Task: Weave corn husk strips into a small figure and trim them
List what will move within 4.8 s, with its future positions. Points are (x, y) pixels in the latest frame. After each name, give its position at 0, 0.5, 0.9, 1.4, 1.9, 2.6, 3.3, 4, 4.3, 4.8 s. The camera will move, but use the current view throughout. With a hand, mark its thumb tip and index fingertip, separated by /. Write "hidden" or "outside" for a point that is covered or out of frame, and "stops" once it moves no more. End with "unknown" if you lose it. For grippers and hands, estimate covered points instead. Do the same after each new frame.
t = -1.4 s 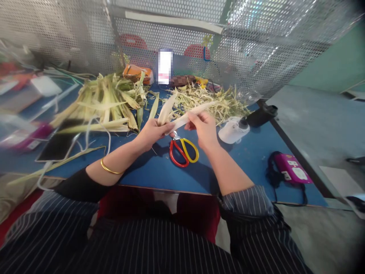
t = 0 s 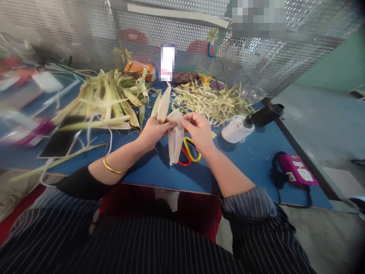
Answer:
folded corn husk bundle: (163, 108) (162, 109) (165, 108) (165, 108) (167, 109) (143, 97) (143, 96) (161, 106) (158, 106) (163, 107)
pale corn husk leaf: (176, 137) (175, 141) (175, 143) (171, 143) (168, 144) (160, 128) (157, 125) (174, 116) (172, 118) (174, 114)
thin corn husk strip: hidden hidden hidden hidden hidden (188, 155) (194, 97) hidden hidden hidden
left hand: (179, 123)/(172, 127) (179, 120)/(173, 126) (180, 119)/(173, 127) (179, 119)/(175, 124) (178, 117)/(174, 127) (157, 102)/(156, 109) (160, 103)/(156, 110) (173, 109)/(176, 118) (177, 116)/(170, 124) (180, 122)/(172, 125)
right hand: (180, 120)/(182, 123) (178, 122)/(182, 126) (178, 123)/(182, 127) (177, 124)/(181, 127) (177, 122)/(179, 129) (209, 166)/(211, 165) (209, 109)/(214, 101) (175, 130)/(173, 131) (179, 124)/(175, 130) (177, 128)/(179, 131)

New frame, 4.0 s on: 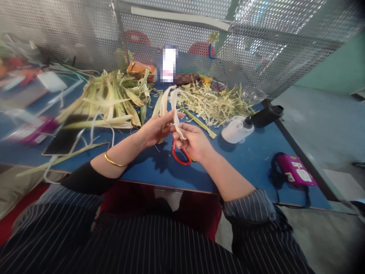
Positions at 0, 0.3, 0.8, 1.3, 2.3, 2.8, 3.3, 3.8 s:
folded corn husk bundle: (163, 106) (161, 106) (165, 107) (167, 109) (154, 104) (161, 106) (162, 108) (159, 104)
pale corn husk leaf: (176, 116) (173, 118) (176, 114) (172, 115) (273, 88) (173, 112) (175, 111) (172, 117)
left hand: (175, 109)/(178, 118) (178, 115)/(172, 124) (181, 121)/(174, 125) (181, 124)/(174, 130) (170, 113)/(170, 115) (180, 122)/(175, 125) (178, 113)/(178, 120) (175, 112)/(177, 119)
right hand: (176, 129)/(174, 130) (180, 124)/(176, 129) (179, 128)/(181, 131) (179, 126)/(182, 132) (268, 101)/(251, 95) (181, 122)/(183, 127) (183, 123)/(184, 129) (181, 124)/(183, 132)

